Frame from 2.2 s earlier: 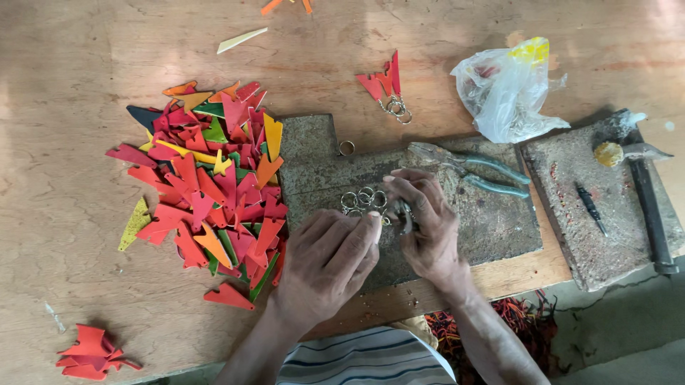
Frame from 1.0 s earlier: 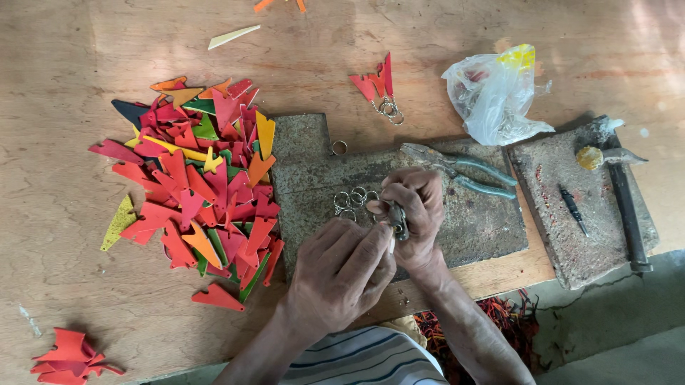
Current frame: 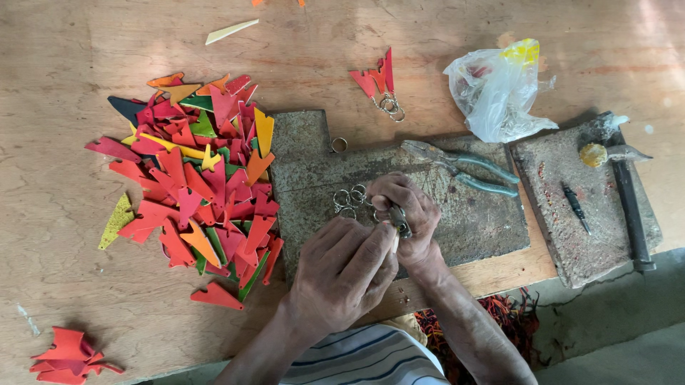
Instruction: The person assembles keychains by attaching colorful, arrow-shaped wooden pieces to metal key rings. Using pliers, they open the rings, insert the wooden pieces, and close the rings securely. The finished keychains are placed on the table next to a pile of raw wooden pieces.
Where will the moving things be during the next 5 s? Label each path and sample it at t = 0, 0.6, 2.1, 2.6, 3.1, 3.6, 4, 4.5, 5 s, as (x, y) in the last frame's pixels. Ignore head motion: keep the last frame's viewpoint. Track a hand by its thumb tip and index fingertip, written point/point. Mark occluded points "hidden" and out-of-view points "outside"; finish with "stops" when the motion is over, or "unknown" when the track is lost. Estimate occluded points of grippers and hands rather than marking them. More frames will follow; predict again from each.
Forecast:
dark-handled pliers: (399, 220) (407, 195) (396, 207) (393, 215) (392, 216) (389, 216) (385, 216) (390, 215) (376, 217)
yellow and green arrow-shaped piece: (394, 244) hidden (340, 209) (340, 211) (339, 210) (335, 212) (333, 214) (331, 212) (312, 198)
left hand: (394, 244)/(393, 223) (348, 226)/(350, 197) (345, 214)/(352, 203) (351, 213)/(352, 204) (350, 212)/(348, 205) (345, 218)/(346, 209) (349, 220)/(348, 216) (350, 213)/(347, 208) (329, 199)/(328, 196)
right hand: (373, 200)/(377, 193) (397, 206)/(389, 200) (400, 225)/(395, 219) (399, 237)/(393, 215) (396, 239)/(393, 217) (394, 238)/(395, 222) (408, 209)/(404, 211) (406, 228)/(387, 207) (395, 229)/(387, 211)

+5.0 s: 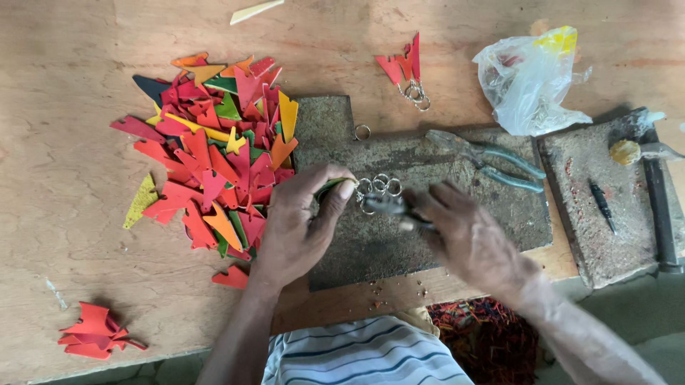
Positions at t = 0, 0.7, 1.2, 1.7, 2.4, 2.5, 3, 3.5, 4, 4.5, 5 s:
dark-handled pliers: (394, 209) (380, 219) (369, 228) stops
yellow and green arrow-shaped piece: (334, 185) (370, 193) (402, 88) (405, 71) stops
orange arrow-shaped piece: (283, 150) (283, 150) (283, 150) (283, 150) (274, 160) (273, 157) (300, 159) (319, 179) (324, 171) (357, 187) (354, 183)
left hand: (351, 187)/(350, 184) (367, 201)/(379, 178) (337, 189)/(342, 160) (275, 156)/(260, 126) (274, 169)/(261, 144) (275, 167)/(262, 143) (300, 165)/(285, 152) (317, 189)/(303, 164) (334, 175)/(332, 164) (355, 190)/(349, 195) (354, 186)/(360, 191)
right hand: (413, 221)/(406, 203) (379, 213)/(375, 194) (422, 73)/(415, 67) (411, 172)/(414, 164) (418, 222)/(420, 212) (413, 226)/(414, 215) (331, 200)/(325, 177) (350, 183)/(345, 167) (390, 243)/(383, 208) (389, 254)/(395, 246) (381, 264)/(385, 246)

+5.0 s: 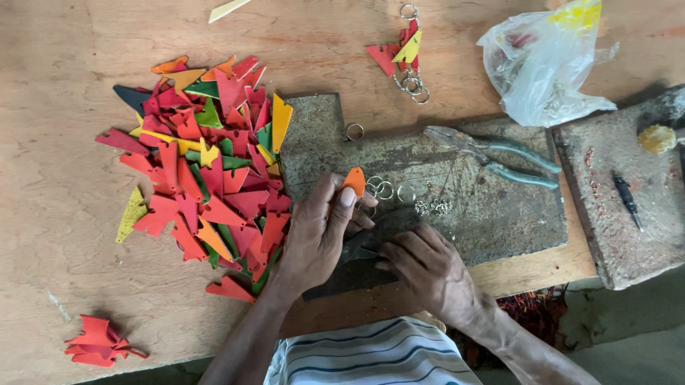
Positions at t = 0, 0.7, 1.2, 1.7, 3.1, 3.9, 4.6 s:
orange arrow-shaped piece: (353, 183) (384, 204) (379, 185) (370, 191) (349, 199) (351, 202) (350, 215)
left hand: (349, 190)/(358, 192) (383, 213)/(380, 211) (381, 193)/(382, 180) (371, 198)/(374, 184) (371, 200)/(369, 182) (373, 207)/(366, 189) (375, 217)/(369, 209)
right hand: (385, 266)/(389, 248) (439, 202)/(438, 189) (439, 182)/(430, 178) (451, 165)/(449, 169) (389, 191)/(386, 180) (385, 193)/(384, 179) (387, 219)/(390, 208)

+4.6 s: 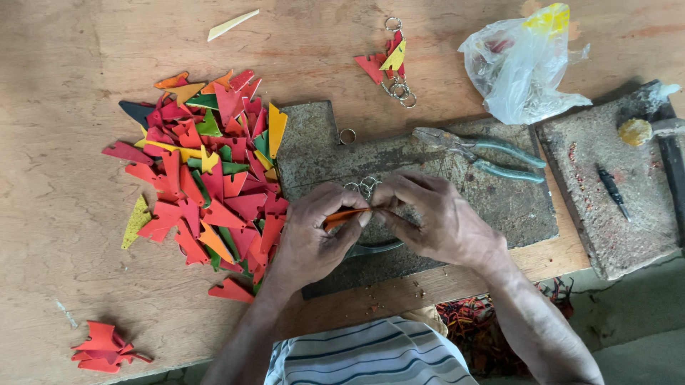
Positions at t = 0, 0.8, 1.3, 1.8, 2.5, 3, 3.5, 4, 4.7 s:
orange arrow-shaped piece: (345, 216) (344, 218) (366, 209) (360, 199) (338, 190) (327, 196) (339, 198) (349, 197) (352, 196)
left hand: (367, 215)/(361, 207) (369, 220)/(365, 212) (369, 217)/(364, 206) (355, 203)/(356, 189) (343, 189)/(339, 178) (342, 187)/(341, 176) (345, 192)/(344, 181) (352, 197)/(349, 185) (354, 198)/(349, 187)
right hand: (379, 217)/(381, 206) (378, 220)/(380, 211) (381, 206)/(383, 206) (371, 203)/(372, 194) (365, 189)/(363, 182) (358, 199)/(351, 184) (375, 182)/(375, 174) (381, 175)/(382, 162) (381, 161)/(380, 151)

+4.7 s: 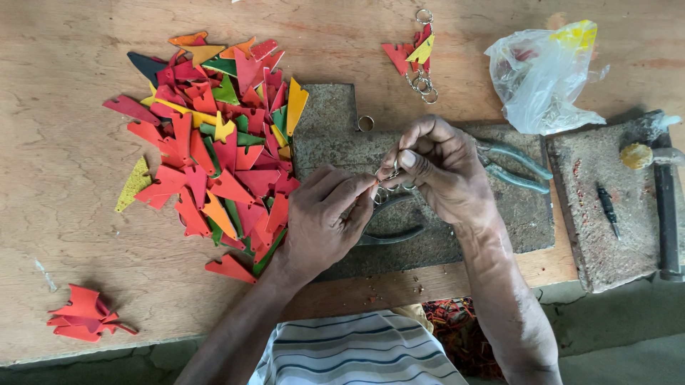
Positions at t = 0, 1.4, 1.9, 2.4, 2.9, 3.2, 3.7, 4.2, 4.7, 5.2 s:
dark-handled pliers: (375, 231) (375, 231) (375, 231) (375, 231) (375, 231) (375, 231) (375, 231) (375, 231) (373, 238) (431, 200)
orange arrow-shaped piece: (371, 187) (353, 186) (355, 191) (353, 195) (356, 192) (364, 190) (365, 185) (355, 185) (364, 177) (361, 177)
metal key ring with chain: (394, 168) (380, 182) (378, 195) (376, 197) (375, 199) (374, 199) hidden hidden hidden hidden
left hand: (372, 190)/(371, 178) (367, 185)/(364, 171) (380, 204)/(371, 175) (377, 195)/(365, 183) (377, 195)/(371, 174) (369, 190)/(371, 173) (367, 191)/(367, 173) (364, 187)/(360, 173) (361, 185)/(362, 168) (357, 184)/(361, 165)
right hand: (405, 155)/(405, 145) (379, 184)/(380, 169) (377, 186)/(382, 177) (375, 190)/(383, 184) (377, 187)/(382, 185) (381, 180)/(383, 182) (373, 256)/(370, 215) (382, 260)/(369, 216) (375, 249)/(385, 221) (411, 216)/(420, 195)

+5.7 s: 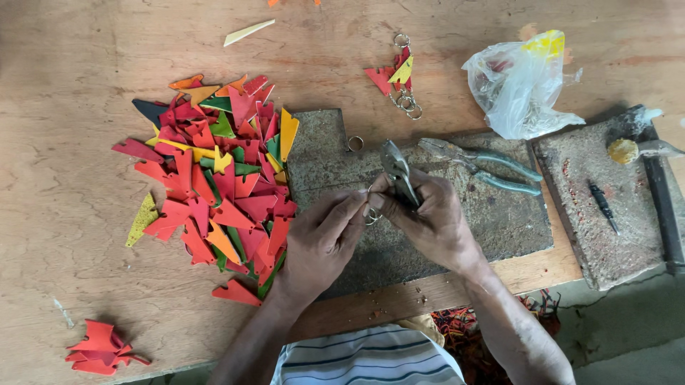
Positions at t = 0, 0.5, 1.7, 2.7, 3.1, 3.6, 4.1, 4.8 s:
dark-handled pliers: (401, 178) (387, 179) (411, 186) (410, 218) (407, 218) (402, 213) (401, 206) (401, 207)
orange arrow-shaped piece: (363, 199) (361, 202) (376, 212) hidden hidden hidden (367, 202) (362, 201)
metal key ring with chain: (371, 213) (369, 215) (375, 192) (374, 211) stops
left hand: (362, 210)/(361, 194) (358, 217)/(357, 196) (369, 221)/(371, 207) (367, 212)/(370, 197) (364, 211)/(369, 197) (366, 207)/(368, 198) (366, 203)/(366, 188) (362, 207)/(364, 189)
right hand: (373, 202)/(375, 198) (372, 202)/(376, 196) (389, 204)/(393, 212) (398, 229)/(396, 212) (398, 225)/(396, 208) (397, 213)/(397, 216) (408, 213)/(401, 203) (411, 226)/(404, 207)

